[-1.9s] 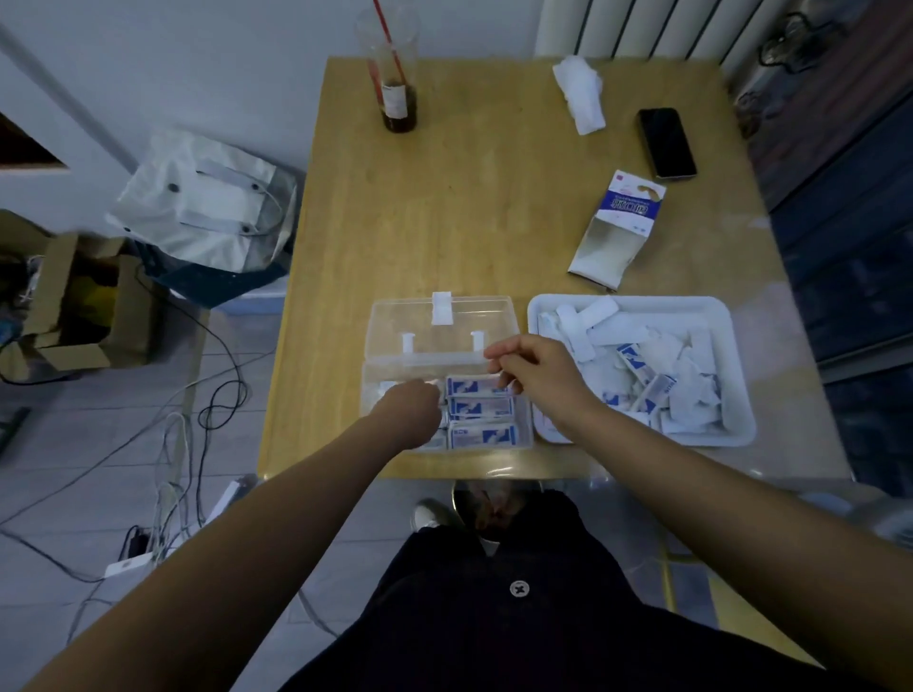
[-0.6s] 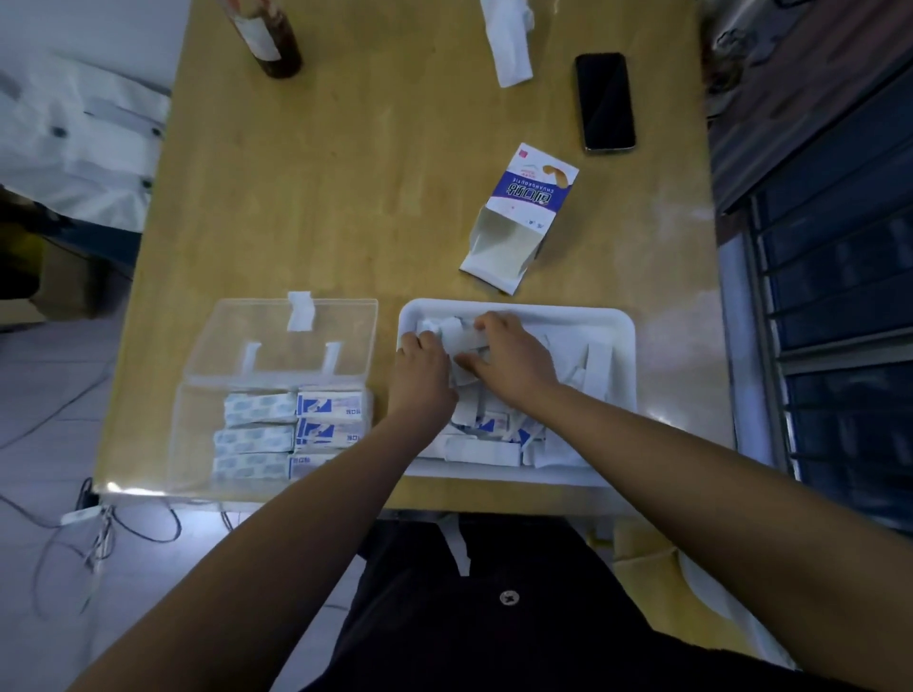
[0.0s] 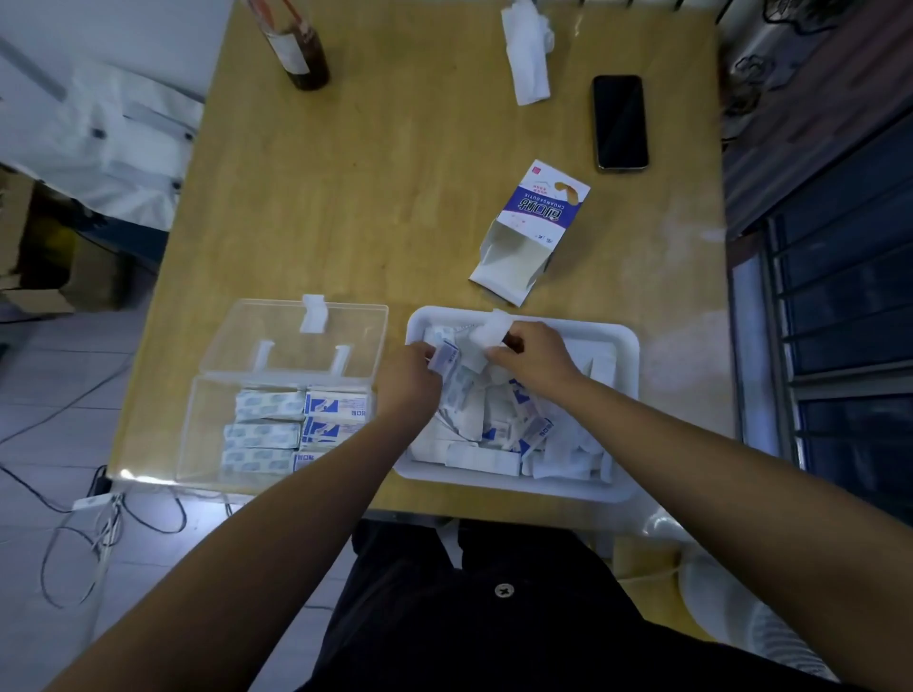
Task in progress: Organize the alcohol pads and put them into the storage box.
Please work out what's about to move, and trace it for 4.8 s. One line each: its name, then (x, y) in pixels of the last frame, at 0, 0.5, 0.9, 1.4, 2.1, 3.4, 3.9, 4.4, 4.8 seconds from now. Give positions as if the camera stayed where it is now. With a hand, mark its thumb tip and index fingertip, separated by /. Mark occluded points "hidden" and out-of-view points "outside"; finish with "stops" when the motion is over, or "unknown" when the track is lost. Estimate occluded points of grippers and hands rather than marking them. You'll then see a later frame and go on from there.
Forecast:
bunch of white packets with teal pattern: (489, 332) (509, 366) (503, 373) (485, 375) (494, 379) (420, 379) (429, 379) (431, 387) (429, 378)
left hand: (425, 366)/(433, 359) (456, 375)/(460, 382) (520, 347)/(514, 380) (466, 355)/(477, 360) (481, 359)/(487, 368) (429, 377)/(434, 379) (440, 375)/(445, 385) (425, 379)/(445, 387) (426, 359)/(452, 372)
right hand: (487, 351)/(510, 363) (508, 382)/(508, 376) (501, 373)/(525, 376) (535, 344)/(507, 354) (497, 368)/(507, 369) (503, 369)/(517, 363) (490, 396)/(474, 378) (493, 404)/(478, 385) (471, 355)/(474, 358)

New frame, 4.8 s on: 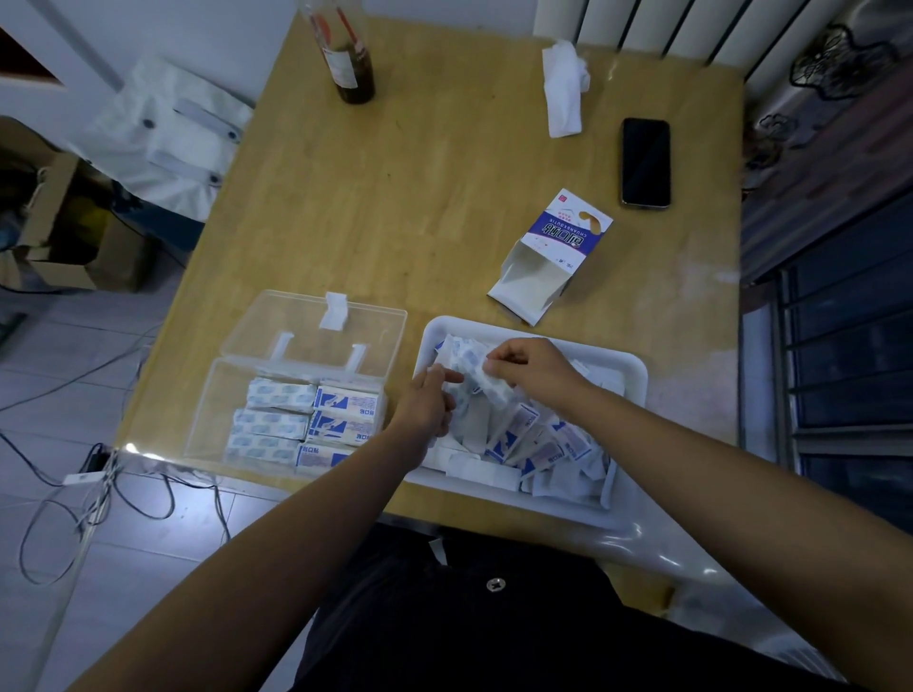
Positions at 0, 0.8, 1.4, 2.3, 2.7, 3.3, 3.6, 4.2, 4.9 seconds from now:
bunch of white packets with teal pattern: (439, 385) (448, 376) (468, 385) (439, 378) (438, 372) (452, 429) (480, 399) (421, 400) (289, 386)
left hand: (439, 367)/(462, 382) (435, 372)/(445, 373) (480, 350)/(494, 367) (451, 391)/(446, 378) (458, 379)/(455, 387) (476, 413)/(482, 412) (468, 410)/(483, 408) (391, 411)/(412, 434) (254, 380)/(263, 386)
right hand: (484, 367)/(486, 370) (457, 362)/(470, 385) (481, 379)/(475, 374) (461, 363)/(470, 373) (468, 371)/(464, 366) (474, 380)/(473, 384) (494, 374)/(499, 378) (433, 386)/(417, 384) (301, 394)/(309, 383)

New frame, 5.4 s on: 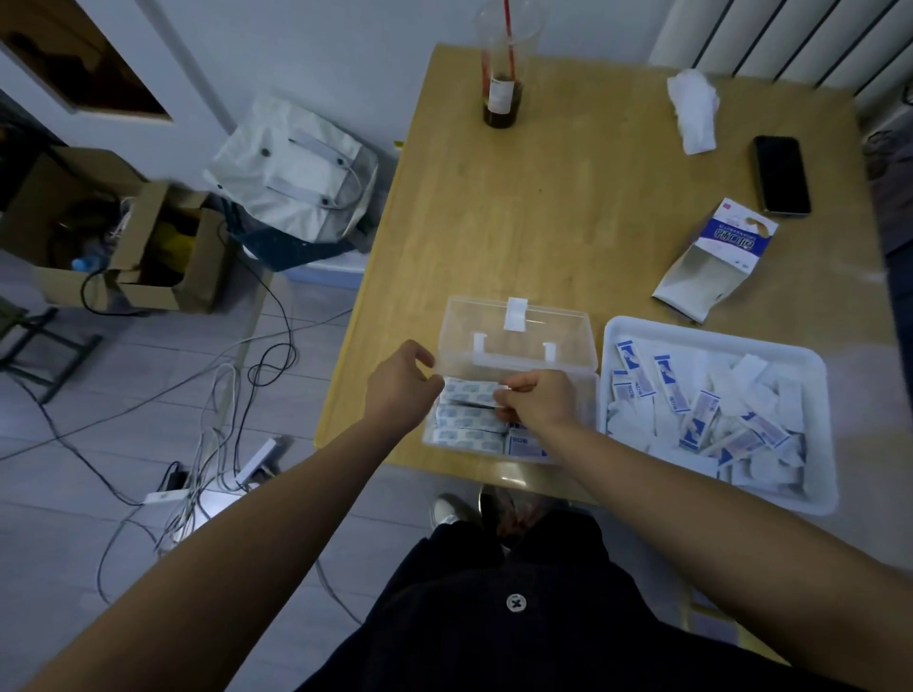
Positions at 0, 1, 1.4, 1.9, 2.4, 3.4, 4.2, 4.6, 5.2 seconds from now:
bunch of blue and white packets: hidden hidden hidden hidden (647, 378) (686, 365) (686, 364) (689, 364) (646, 378)
left hand: (437, 373)/(429, 360) (497, 380)/(493, 399) (632, 393)/(624, 389) (634, 391)/(619, 356) (645, 374)/(635, 363) (680, 350)/(690, 350) (683, 355)/(685, 349) (685, 355)/(685, 354) (639, 363)/(654, 376)
right hand: (498, 395)/(503, 389) (600, 355)/(590, 366) (657, 361)/(693, 380) (651, 384)/(675, 369) (676, 382)/(691, 369) (696, 363)/(684, 369) (701, 364)/(700, 366) (698, 366)/(693, 369) (703, 386)/(717, 388)

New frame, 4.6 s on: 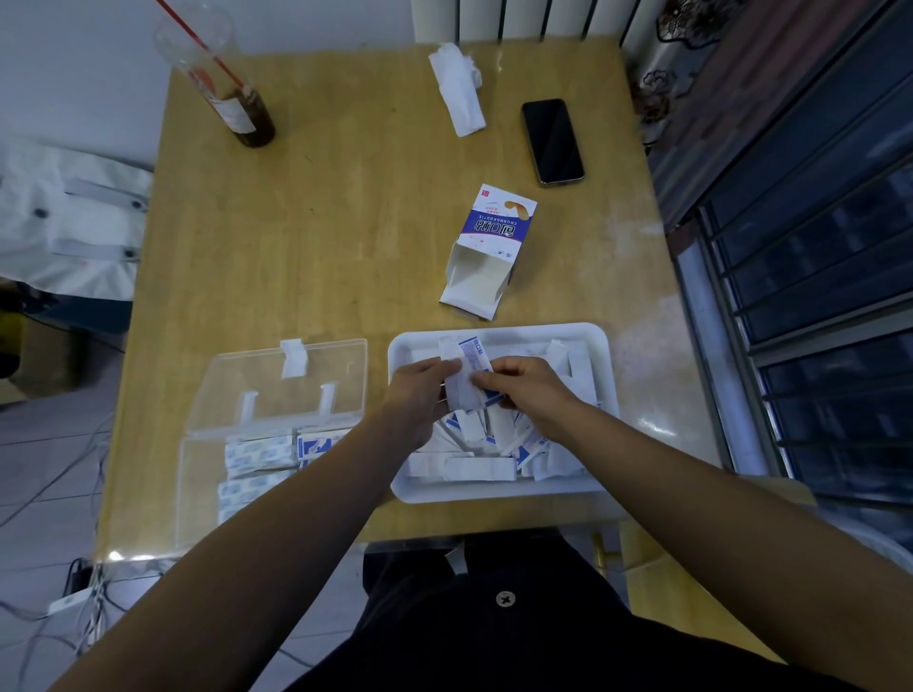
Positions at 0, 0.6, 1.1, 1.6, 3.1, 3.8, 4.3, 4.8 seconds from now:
bunch of blue and white packets: (465, 374) (429, 398) (442, 388) (415, 399) (424, 422) (435, 399) (455, 374) (444, 385)
left hand: (458, 367)/(462, 363) (425, 381)/(433, 396) (439, 376)/(449, 383) (403, 387)/(418, 384) (422, 412)/(431, 406) (434, 395)/(442, 391) (480, 361)/(472, 373) (471, 371)/(464, 381)
right hand: (471, 375)/(472, 377) (492, 389)/(504, 387) (443, 386)/(469, 392) (445, 403)/(485, 376) (463, 381)/(481, 363) (491, 363)/(500, 356) (493, 353)/(495, 341) (485, 329)/(485, 326)

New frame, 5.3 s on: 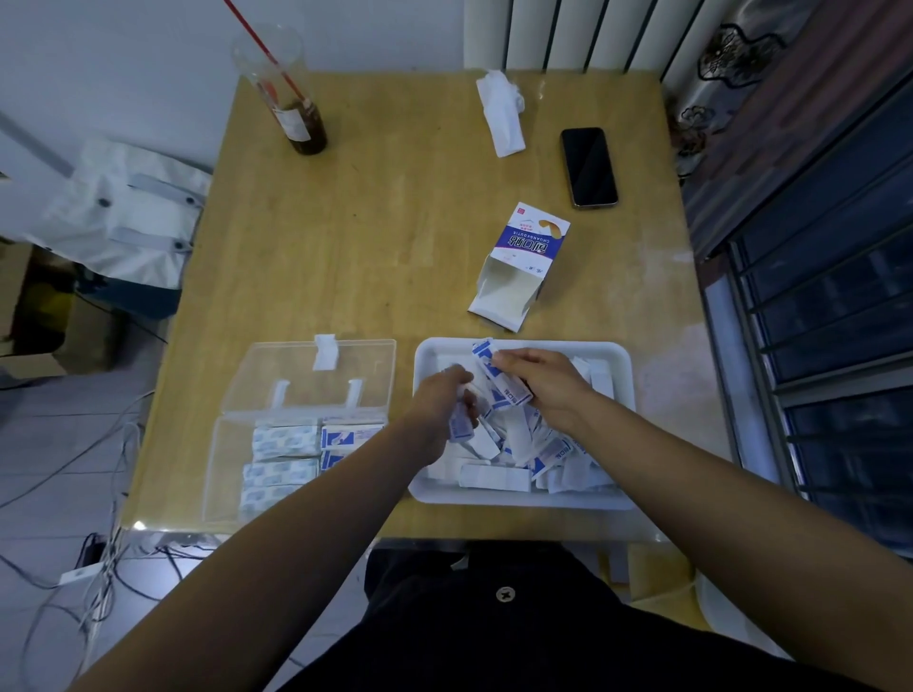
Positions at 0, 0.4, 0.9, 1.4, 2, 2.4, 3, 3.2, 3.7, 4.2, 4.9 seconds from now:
bunch of blue and white packets: (459, 411) (443, 393) (429, 404) (429, 405) (471, 393) (483, 380) (492, 392) (489, 372) (388, 385) (350, 433) (372, 433)
left hand: (470, 378)/(476, 386) (434, 380)/(457, 380) (433, 387)/(440, 388) (424, 385)/(439, 386) (458, 353)/(488, 369) (463, 377)/(480, 364) (474, 389)/(477, 383) (470, 373)/(474, 373) (366, 385)/(369, 390) (321, 433)/(326, 437) (348, 450)/(348, 441)
right hand: (490, 360)/(490, 361) (458, 383)/(457, 384) (463, 398)/(466, 382) (471, 391)/(482, 375) (467, 390)/(477, 384) (506, 401)/(509, 397) (517, 391)/(511, 390) (508, 374)/(508, 375) (403, 379)/(414, 398) (376, 402)/(379, 399) (382, 434)/(389, 413)

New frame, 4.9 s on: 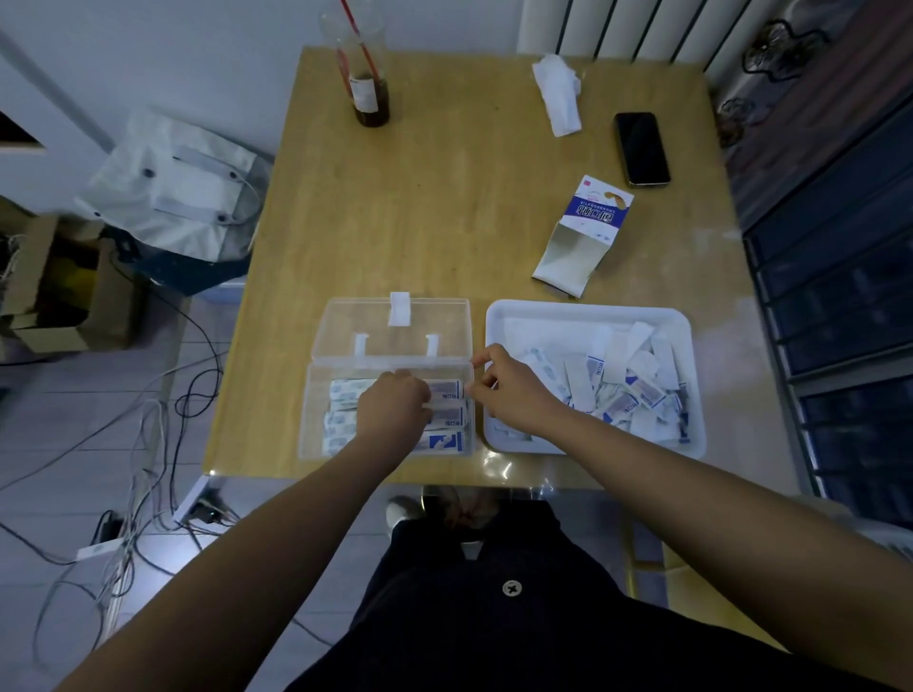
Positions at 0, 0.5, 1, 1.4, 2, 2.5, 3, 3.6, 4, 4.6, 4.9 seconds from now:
bunch of blue and white packets: (441, 390) (417, 393) stops
bunch of blue and white packets: hidden hidden (600, 403) (606, 399) (595, 372) (553, 360) (526, 369) (532, 369) (583, 361) (556, 365) (549, 364)
left hand: (428, 400)/(425, 393) (527, 354)/(521, 358) (564, 403)/(577, 385) (607, 412)/(587, 392) (585, 369)/(583, 376) (557, 351)/(582, 349) (528, 366)/(548, 369) (534, 364)/(550, 375) (558, 314)/(583, 341) (555, 356)/(578, 368) (552, 364)/(574, 373)
right hand: (468, 381)/(471, 363) (598, 363)/(597, 362) (639, 387)/(645, 399) (646, 385)/(648, 377) (616, 371)/(620, 375) (580, 364)/(584, 362) (573, 373)/(577, 361) (574, 379)/(574, 375) (597, 340)/(607, 326) (614, 414)/(610, 357) (614, 385)/(610, 358)

